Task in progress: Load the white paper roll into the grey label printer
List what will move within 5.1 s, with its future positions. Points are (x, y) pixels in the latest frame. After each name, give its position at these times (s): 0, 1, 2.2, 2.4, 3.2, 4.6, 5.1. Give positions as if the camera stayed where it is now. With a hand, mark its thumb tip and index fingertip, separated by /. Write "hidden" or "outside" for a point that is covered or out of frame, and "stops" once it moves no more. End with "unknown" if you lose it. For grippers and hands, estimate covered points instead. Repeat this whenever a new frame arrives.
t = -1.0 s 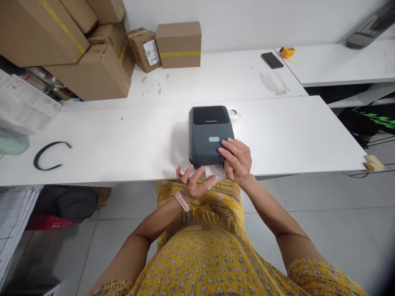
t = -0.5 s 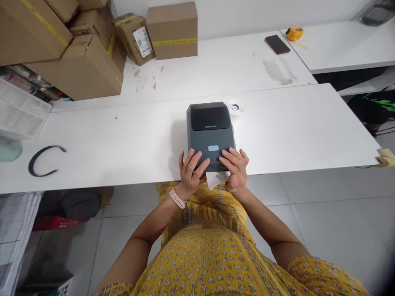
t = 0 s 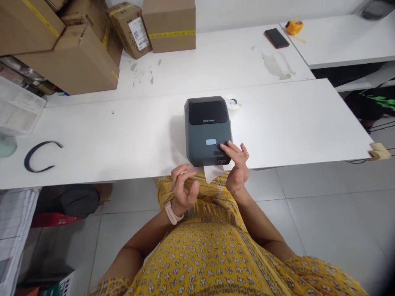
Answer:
grey label printer: (208, 132) (208, 131) (207, 121) stops
large white paper roll: (233, 105) (233, 105) (233, 105) (233, 105) (233, 105) (232, 103) (211, 118)
small white paper roll: hidden hidden (207, 133) (207, 133) (210, 133) (249, 124) (249, 124)
left hand: (199, 177)/(199, 171) (187, 171)/(197, 177) (198, 127)/(189, 110) (196, 130)/(187, 113) (191, 132)/(183, 109) (190, 134)/(185, 109) (191, 134)/(191, 113)
right hand: (238, 169)/(223, 148) (216, 152)/(211, 141) (229, 37)/outside (229, 71)/(229, 41) (204, 134)/(199, 133) (229, 115)/(226, 101) (216, 132)/(205, 117)

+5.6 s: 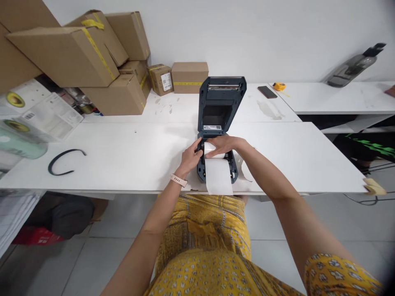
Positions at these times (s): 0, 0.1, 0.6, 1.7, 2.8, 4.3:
grey label printer: (217, 141) (217, 142) (216, 141) (219, 152) stops
left hand: (201, 152)/(202, 138) (201, 152)/(202, 138) (202, 150)/(202, 139) (208, 165)/(199, 154) (221, 181)/(219, 191) (203, 173)/(196, 158)
right hand: (205, 158)/(203, 144) (205, 158)/(205, 145) (252, 54)/(237, 61) (231, 170)/(237, 155) (242, 174)/(231, 160) (241, 175)/(239, 158)

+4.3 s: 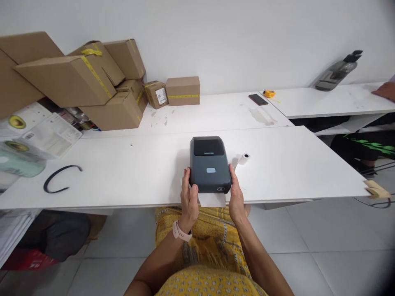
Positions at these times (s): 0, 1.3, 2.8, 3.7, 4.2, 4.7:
grey label printer: (209, 164) (209, 149) stops
large white paper roll: hidden (205, 159) (233, 140) (228, 145) stops
small white paper roll: (244, 159) hidden hidden hidden hidden (220, 162)
left hand: (194, 184)/(188, 169) (198, 165)/(197, 154) stops
right hand: (233, 184)/(231, 166) (207, 160)/(200, 147) (236, 147)/(230, 132) (255, 157)/(244, 149) (270, 160)/(262, 150) (228, 170)/(221, 162)

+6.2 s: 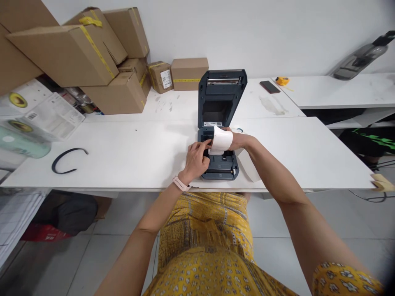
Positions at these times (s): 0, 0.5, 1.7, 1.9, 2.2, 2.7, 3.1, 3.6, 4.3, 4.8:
grey label printer: (218, 138) (218, 138) (220, 147) (218, 150) (218, 150) (219, 148) (220, 147) (221, 149) (220, 149) (220, 141)
left hand: (202, 157)/(211, 141) (216, 157)/(214, 155) (216, 188)/(222, 187) (216, 187)/(219, 187) (215, 184)/(214, 168) (217, 182)/(216, 170) (205, 182)/(211, 195) (226, 181)/(221, 195) (199, 167)/(198, 153) (201, 136)/(195, 128)

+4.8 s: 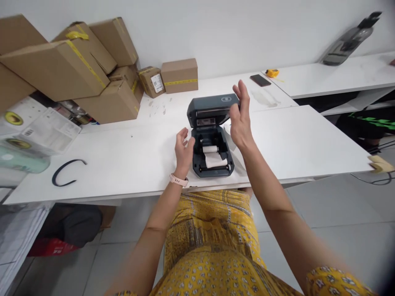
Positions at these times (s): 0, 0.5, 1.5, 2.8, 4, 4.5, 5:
large white paper roll: (232, 128) (232, 128) (232, 128) (241, 117) (206, 144) (208, 145) hidden
small white paper roll: (210, 149) (210, 149) (283, 143) (242, 143) stops
left hand: (192, 136)/(187, 128) (200, 148)/(194, 135) (196, 149)/(194, 136) (194, 148)/(193, 136) (194, 148)/(193, 137) (196, 156)/(203, 145) (216, 192)/(221, 181)
right hand: (228, 112)/(240, 78) (221, 104)/(215, 94) (264, 155)/(254, 148) (245, 128)/(236, 127) (205, 151)/(201, 139) (206, 61)/(202, 74) (219, 147)/(208, 136)

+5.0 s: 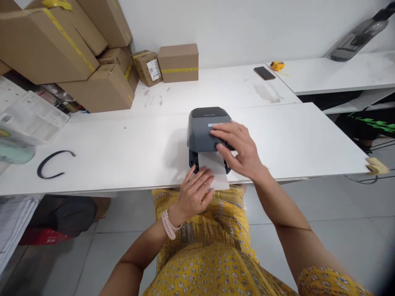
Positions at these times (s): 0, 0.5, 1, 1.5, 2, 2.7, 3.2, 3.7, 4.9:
left hand: (212, 191)/(218, 180) (198, 160)/(187, 145) (202, 159)/(190, 146) (201, 183)/(198, 184) (212, 184)/(208, 200) (199, 160)/(187, 147) (201, 159)/(190, 147) (211, 184)/(209, 202) (193, 170)/(187, 153)
right hand: (218, 145)/(206, 133) (221, 172)/(210, 158) (224, 173)/(213, 161) (231, 174)/(219, 161) (231, 171)/(218, 162) (227, 161)/(231, 145) (227, 163)/(231, 144) (230, 165)/(227, 144) (221, 165)/(215, 150)

